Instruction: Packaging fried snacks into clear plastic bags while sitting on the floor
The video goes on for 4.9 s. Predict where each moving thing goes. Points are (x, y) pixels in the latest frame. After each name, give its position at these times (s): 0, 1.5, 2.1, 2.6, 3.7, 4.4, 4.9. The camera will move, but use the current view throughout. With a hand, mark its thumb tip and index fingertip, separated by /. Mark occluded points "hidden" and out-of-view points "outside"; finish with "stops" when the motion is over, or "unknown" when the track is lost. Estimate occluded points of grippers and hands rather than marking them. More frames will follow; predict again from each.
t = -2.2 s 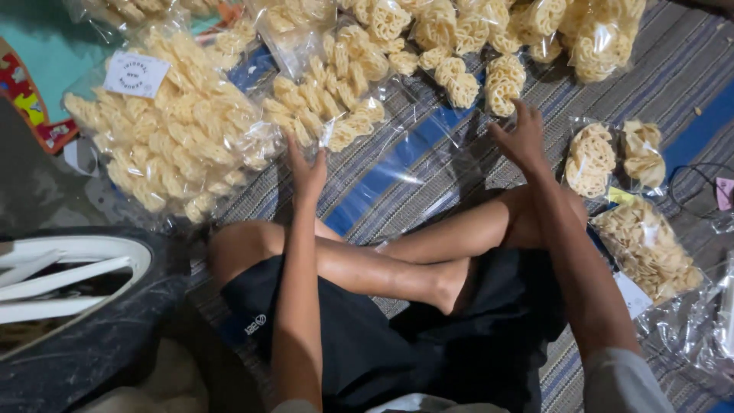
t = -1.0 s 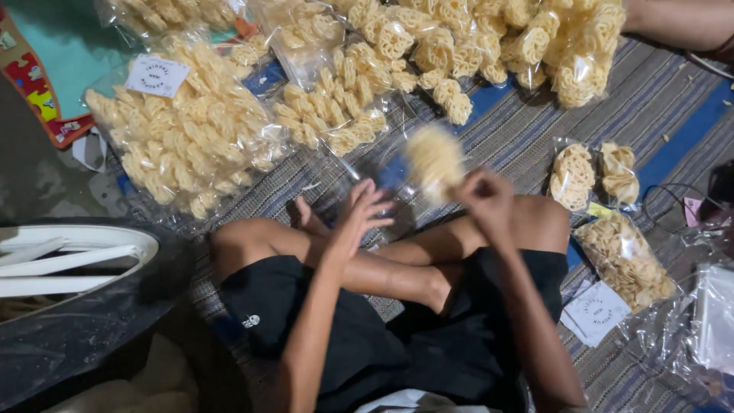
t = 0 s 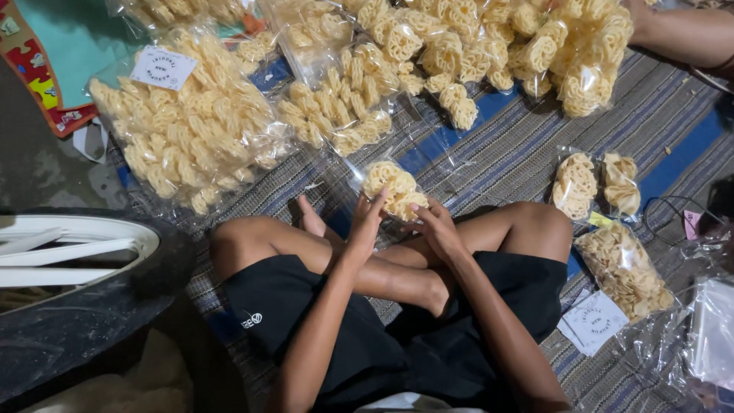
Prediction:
small clear packet of wheel crackers: (395, 190) (403, 200) (405, 198) (402, 198) (396, 186) (410, 187) (405, 187)
left hand: (387, 186)/(380, 183) (403, 203)/(393, 187) (405, 193)/(395, 193) (398, 189)/(396, 193) (384, 189)/(376, 188) (385, 184)/(379, 183) (392, 186)/(381, 182)
right hand: (410, 202)/(409, 194) (410, 213)/(417, 203) (417, 207)/(419, 199) (415, 208)/(414, 206) (428, 223)/(428, 174) (416, 203)/(428, 183) (429, 197)/(429, 181)

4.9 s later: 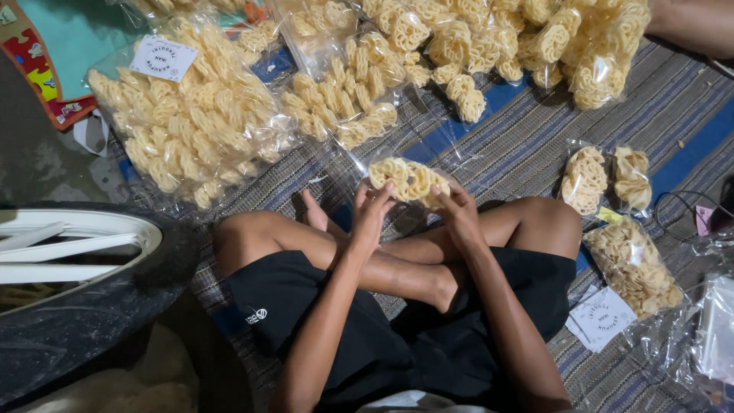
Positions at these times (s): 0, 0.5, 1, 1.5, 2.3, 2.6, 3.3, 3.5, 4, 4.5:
small clear packet of wheel crackers: (408, 180) (428, 191) (421, 185) (428, 188) (420, 205) (420, 205) (418, 201) stops
left hand: (395, 179)/(384, 175) (404, 199)/(396, 183) (392, 196)/(390, 182) (392, 198)/(402, 175) (380, 186)/(387, 193) (382, 185)/(387, 189) (374, 185)/(381, 194) (375, 184)/(385, 192) stops
right hand: (432, 190)/(432, 174) (462, 176)/(461, 176) (470, 172)/(453, 174) (463, 183)/(456, 164) (458, 180)/(440, 198) (457, 179)/(446, 190) (612, 222)/(583, 175) (586, 214)/(565, 177) (525, 243)/(520, 224) (449, 212)/(453, 200)

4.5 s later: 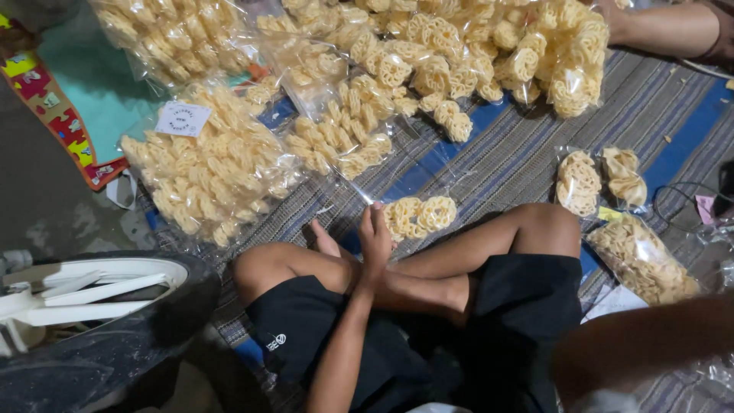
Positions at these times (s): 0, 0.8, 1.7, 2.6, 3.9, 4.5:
small clear packet of wheel crackers: (419, 216) (480, 179) (441, 219) (412, 182) (407, 155) (411, 152)
left hand: (376, 204)/(385, 208) (421, 225)/(394, 193) (386, 211)/(384, 206) (381, 208)/(384, 212) (410, 240)/(381, 234) (428, 245)/(413, 236)
right hand: (445, 224)/(448, 213) (491, 183)/(501, 173) (455, 209)/(455, 208) (423, 209)/(422, 193) (415, 180)/(416, 195) (468, 157)/(475, 153)

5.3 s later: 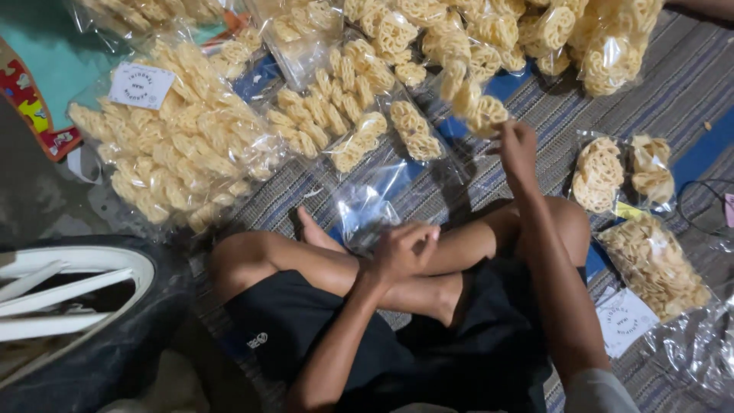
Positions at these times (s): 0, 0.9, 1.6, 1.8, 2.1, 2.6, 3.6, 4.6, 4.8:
small clear packet of wheel crackers: (471, 99) (438, 243) (453, 236) (444, 200) (417, 181) (433, 171) (442, 221) (407, 158) (406, 155)
left hand: (438, 235)/(443, 233) (429, 250)/(413, 222) (440, 239)/(421, 222) (432, 197)/(407, 182) (409, 174)/(395, 171) (415, 166)/(399, 162) (379, 202)/(394, 164) (407, 208)/(423, 194) (412, 209)/(424, 200)
right hand: (502, 120)/(493, 127) (445, 243)/(444, 221) (459, 252)/(462, 216) (458, 209)/(459, 180) (438, 179)/(440, 172) (453, 168)/(452, 160) (455, 210)/(451, 199) (415, 191)/(427, 170) (417, 183)/(428, 171)

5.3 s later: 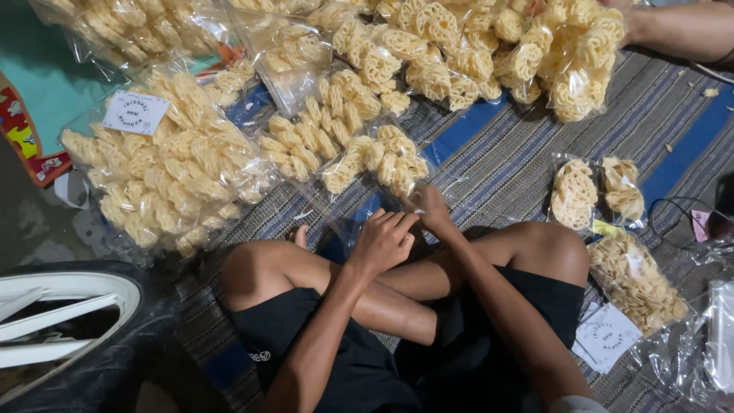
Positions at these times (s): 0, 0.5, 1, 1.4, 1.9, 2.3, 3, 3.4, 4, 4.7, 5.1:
small clear packet of wheel crackers: (443, 84) (443, 84) (443, 84) (443, 84) (465, 100) (464, 98) (474, 79) (497, 85) (426, 221) (406, 195) (413, 195)
left hand: (405, 230)/(416, 220) (421, 237)/(423, 233) (452, 284)/(440, 248) (450, 280)/(431, 242) (451, 278)/(431, 246) (452, 281)/(430, 250) (454, 279)/(431, 248) (453, 289)/(431, 253) (412, 214)/(401, 197) (393, 187)/(378, 180) (415, 209)/(370, 174)
right hand: (399, 196)/(409, 202) (393, 203)/(412, 189) (463, 191)/(469, 176) (444, 123)/(464, 76) (455, 124)/(469, 110) (449, 124)/(466, 103) (463, 108)/(482, 90) (490, 120)/(500, 115) (436, 206)/(427, 213) (418, 204)/(417, 188) (427, 203)/(428, 184)

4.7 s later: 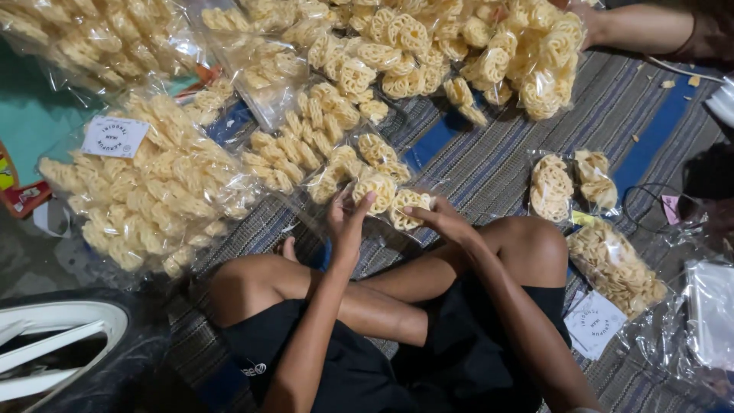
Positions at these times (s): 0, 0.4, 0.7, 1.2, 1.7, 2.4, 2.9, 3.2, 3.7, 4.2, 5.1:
small clear packet of wheel crackers: (391, 200) (398, 200) (397, 204) (391, 209) (402, 212) (402, 222) (412, 237) (417, 235) (420, 240) (413, 229) (393, 199)
left hand: (378, 192)/(362, 187) (401, 212)/(354, 182) (401, 214)/(363, 190) (393, 215)/(361, 191) (400, 221)/(377, 201) (394, 225)/(377, 204) (408, 235)/(385, 193) (414, 239)/(386, 184) (417, 245)/(400, 199) (410, 233)/(388, 204) (392, 212)/(357, 174)
right hand: (404, 208)/(402, 192) (413, 206)/(413, 188) (412, 202)/(405, 189) (409, 214)/(395, 185) (430, 206)/(401, 181) (418, 217)/(388, 192) (401, 212)/(388, 204) (409, 204)/(402, 212) (406, 203)/(397, 208) (418, 198)/(396, 208) (402, 199)/(401, 178)

